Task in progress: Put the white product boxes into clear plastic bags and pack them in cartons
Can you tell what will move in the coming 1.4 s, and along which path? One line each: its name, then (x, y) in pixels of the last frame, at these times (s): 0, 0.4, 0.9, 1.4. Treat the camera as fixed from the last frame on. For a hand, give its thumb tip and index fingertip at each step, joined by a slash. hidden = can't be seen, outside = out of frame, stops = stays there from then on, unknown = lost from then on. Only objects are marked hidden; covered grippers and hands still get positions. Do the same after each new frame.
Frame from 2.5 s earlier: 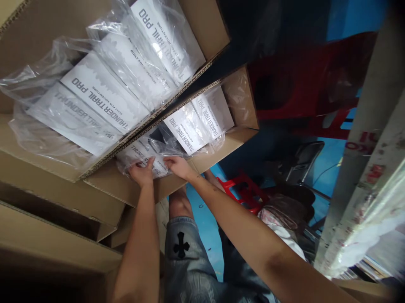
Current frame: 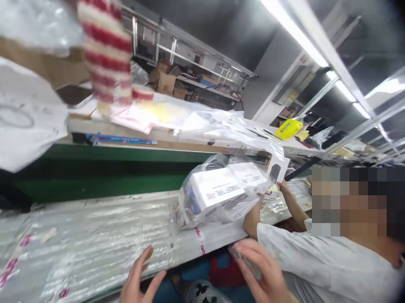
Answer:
bagged white product box: (210, 192) (230, 185) (220, 197) (226, 188)
left hand: (157, 266)/(149, 247) (235, 164)/(221, 149) (254, 204)/(244, 188) (219, 189)/(221, 190)
right hand: (241, 262)/(234, 248) (263, 182)/(259, 168) (244, 164)/(239, 158) (260, 203)/(253, 169)

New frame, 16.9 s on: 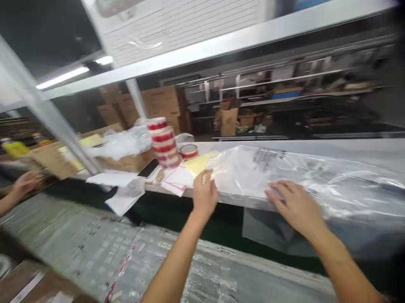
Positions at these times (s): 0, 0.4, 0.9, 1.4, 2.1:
stack of clear plastic bags: (272, 181) (272, 182) (265, 176) (280, 174) (280, 174)
left hand: (212, 187)/(213, 176) (273, 206)/(271, 195) (250, 168)/(250, 170) (242, 190)/(244, 187) outside/(311, 265)
right hand: (268, 192)/(268, 190) (280, 137)/(281, 145) (296, 252)/(283, 253) unknown

